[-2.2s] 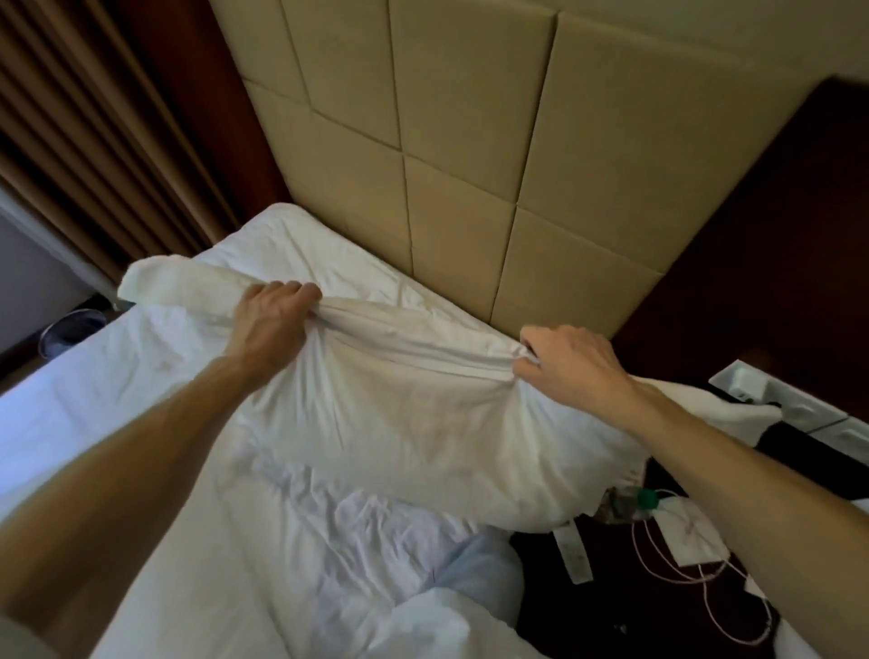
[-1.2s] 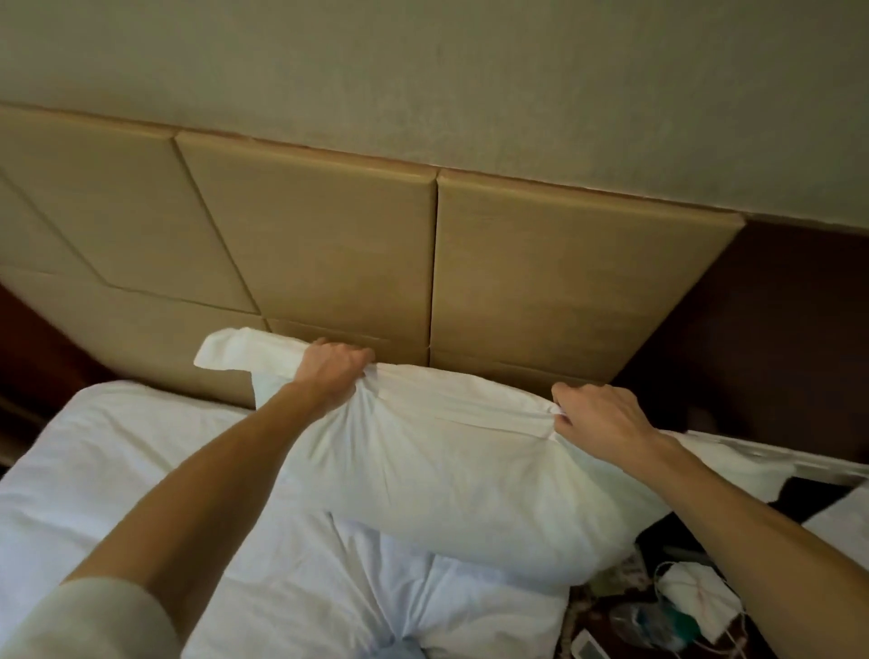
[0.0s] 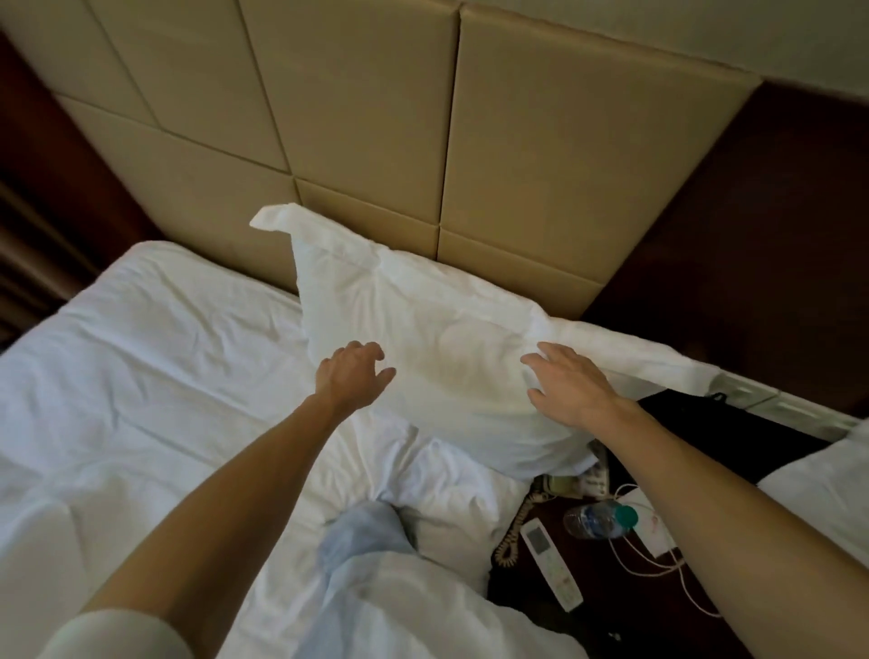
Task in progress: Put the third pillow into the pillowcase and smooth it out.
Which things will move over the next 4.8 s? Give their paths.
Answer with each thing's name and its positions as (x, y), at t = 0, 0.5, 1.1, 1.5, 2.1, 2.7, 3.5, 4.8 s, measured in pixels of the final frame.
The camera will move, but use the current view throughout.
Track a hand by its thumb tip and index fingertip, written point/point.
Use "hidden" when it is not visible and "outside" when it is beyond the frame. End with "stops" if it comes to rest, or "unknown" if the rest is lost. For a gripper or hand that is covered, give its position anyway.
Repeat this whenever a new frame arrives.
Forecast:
white pillow in flanged pillowcase: (455, 360) (455, 360) (459, 326) (477, 336) (441, 344) (420, 348) (425, 351) (464, 324)
left hand: (394, 368)/(378, 356) (399, 346)/(394, 389) (406, 310)/(425, 358) (426, 284)/(461, 311) (340, 337)/(346, 334) (297, 301)/(306, 320) (331, 274)/(347, 291) (461, 311)/(483, 333)
right hand: (532, 385)/(527, 360) (526, 399)/(533, 432) (531, 355)/(519, 385) (521, 372)/(530, 377) (442, 340)/(420, 328) (347, 241)/(359, 236) (353, 239)/(357, 237) (611, 303)/(602, 300)

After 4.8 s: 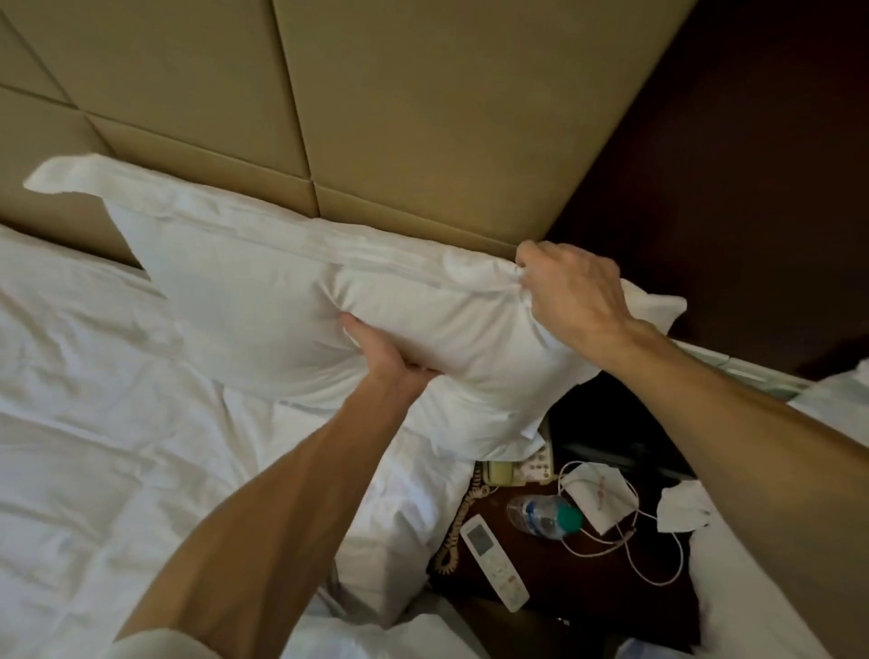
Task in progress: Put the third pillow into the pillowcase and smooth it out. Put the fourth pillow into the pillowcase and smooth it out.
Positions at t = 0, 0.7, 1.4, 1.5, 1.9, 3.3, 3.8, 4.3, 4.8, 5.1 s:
white pillow in flanged pillowcase: (373, 306) (376, 328) (402, 324) stops
left hand: (348, 299)/(392, 319) (364, 321)/(378, 346) (116, 621)/(90, 583) outside outside outside outside outside outside outside
right hand: (542, 277)/(531, 273) (507, 311)/(499, 283) (325, 496)/(320, 451) (296, 559)/(292, 510) outside outside outside outside outside outside

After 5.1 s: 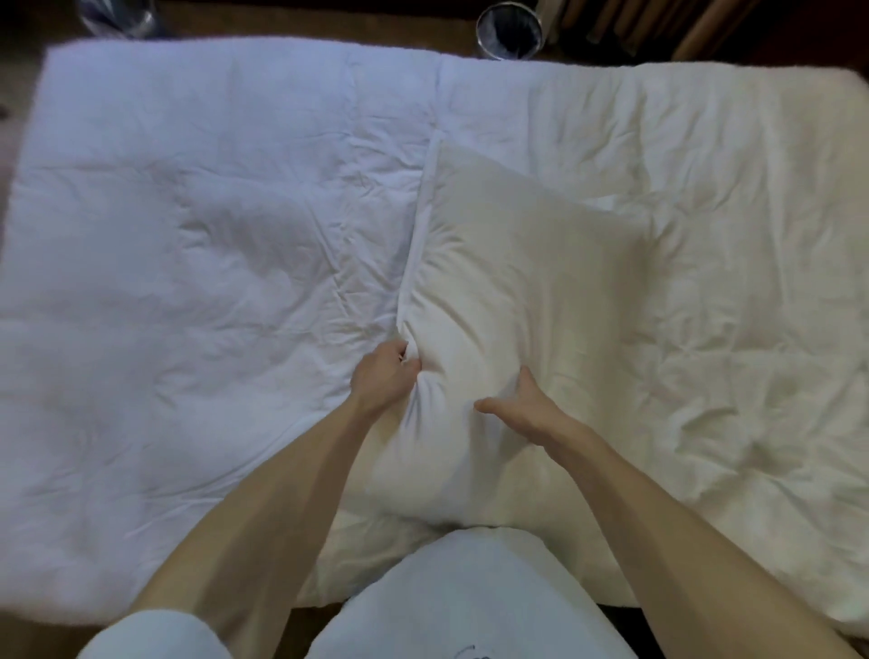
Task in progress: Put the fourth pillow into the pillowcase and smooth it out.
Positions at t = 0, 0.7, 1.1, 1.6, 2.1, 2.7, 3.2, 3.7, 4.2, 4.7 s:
white pillow in flanged pillowcase: (509, 367) (530, 366) (509, 358) (515, 347) (563, 395) (578, 463) (581, 463) (607, 473) (606, 486) (585, 469)
left hand: (414, 361)/(410, 372) (449, 338)/(448, 339) (408, 356)/(415, 357) (394, 339)/(398, 332) (410, 327)/(400, 305) (417, 409)/(416, 400) (370, 435)/(368, 427) (328, 447)/(313, 430) (234, 428)/(235, 411) (194, 379)/(184, 382)
right hand: (476, 404)/(517, 373) (594, 349)/(586, 310) (608, 350)/(587, 272) (664, 290)/(656, 277) (864, 247)/(822, 225) (768, 408)/(732, 361) (774, 384)/(742, 383) (577, 438)/(586, 418) (456, 465)/(424, 437) (465, 399)/(435, 370)

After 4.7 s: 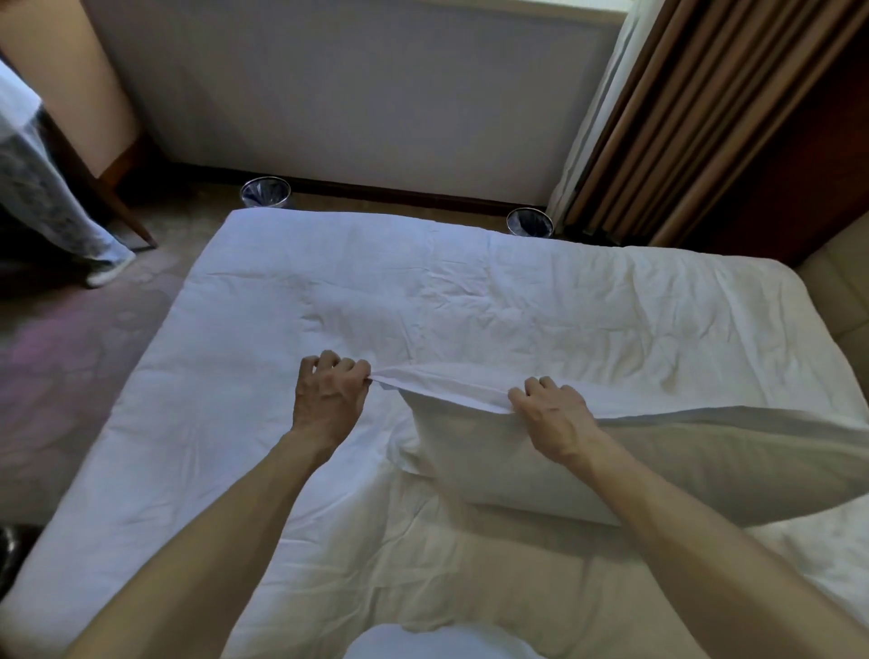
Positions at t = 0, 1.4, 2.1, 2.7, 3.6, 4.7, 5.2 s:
white pillow in flanged pillowcase: (638, 462) (612, 461) (653, 464) (662, 463) (659, 485) (610, 488) (614, 497)
left hand: (359, 384)/(355, 384) (560, 445)/(620, 416) (736, 471)/(801, 430) (762, 467)/(861, 449) (693, 457)/(699, 439) (512, 456)/(514, 457) (498, 479)/(517, 476)
right hand: (546, 411)/(523, 393) (828, 562)/(787, 499) (862, 465)/(865, 456) outside (806, 468)/(788, 439) (759, 527)/(741, 503) (744, 535)/(727, 515)

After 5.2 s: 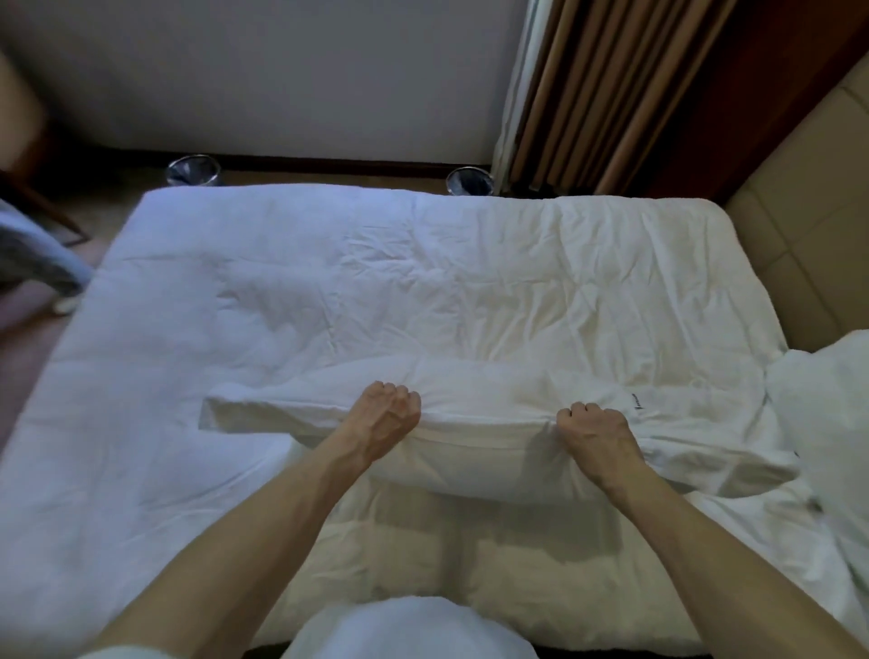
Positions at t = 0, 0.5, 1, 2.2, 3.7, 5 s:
white pillow in flanged pillowcase: (482, 435) (531, 458) (572, 411) (593, 299) (835, 238) (853, 200)
left hand: (372, 428)/(387, 424) (400, 447)/(411, 452) (429, 333)/(439, 346) (534, 258)/(534, 258) (787, 137)/(775, 141) (867, 128)/outside
right hand: (604, 458)/(587, 442) (627, 464)/(620, 452) (662, 352)/(674, 353) (695, 288)/(682, 282) outside outside

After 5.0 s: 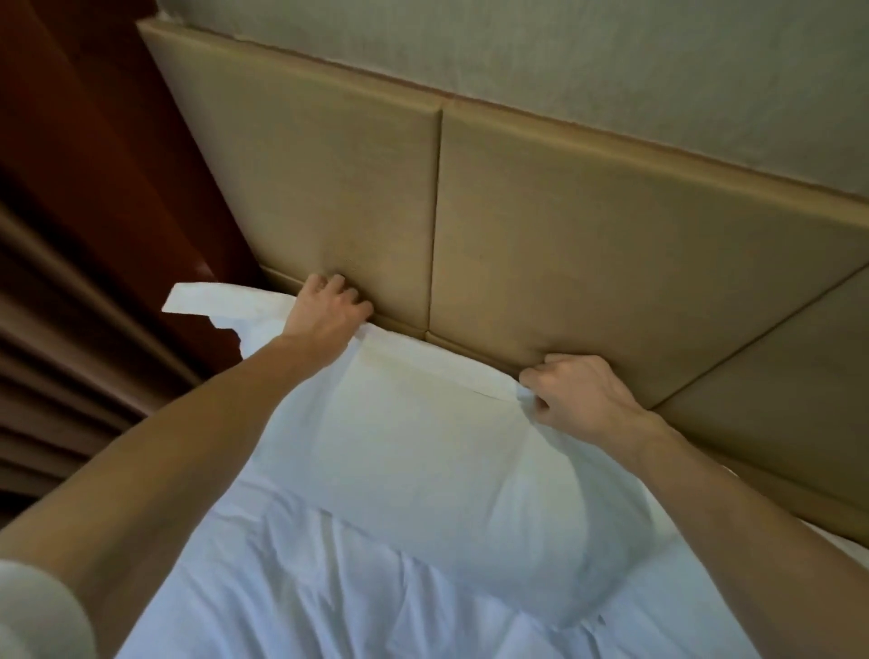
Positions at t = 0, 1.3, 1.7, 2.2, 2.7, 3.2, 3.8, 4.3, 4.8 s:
white pillow in flanged pillowcase: (441, 469) (383, 471) (366, 466) (374, 438) (382, 448) (319, 447) (344, 434) (381, 460) (392, 472)
left hand: (345, 327)/(355, 320) (317, 374)/(301, 345) (372, 458)/(317, 463) (394, 476)/(401, 513) (371, 461)/(407, 479) (238, 421)/(264, 445) (252, 370)/(288, 395) (352, 414)/(317, 417) (455, 468)/(407, 473)
right hand: (553, 413)/(552, 401) (501, 400)/(496, 401) (493, 422)/(494, 411) (524, 414)/(528, 415) (498, 426)/(494, 413) (333, 372)/(343, 372) (332, 339)/(344, 336) (505, 426)/(497, 429) (635, 504)/(638, 485)

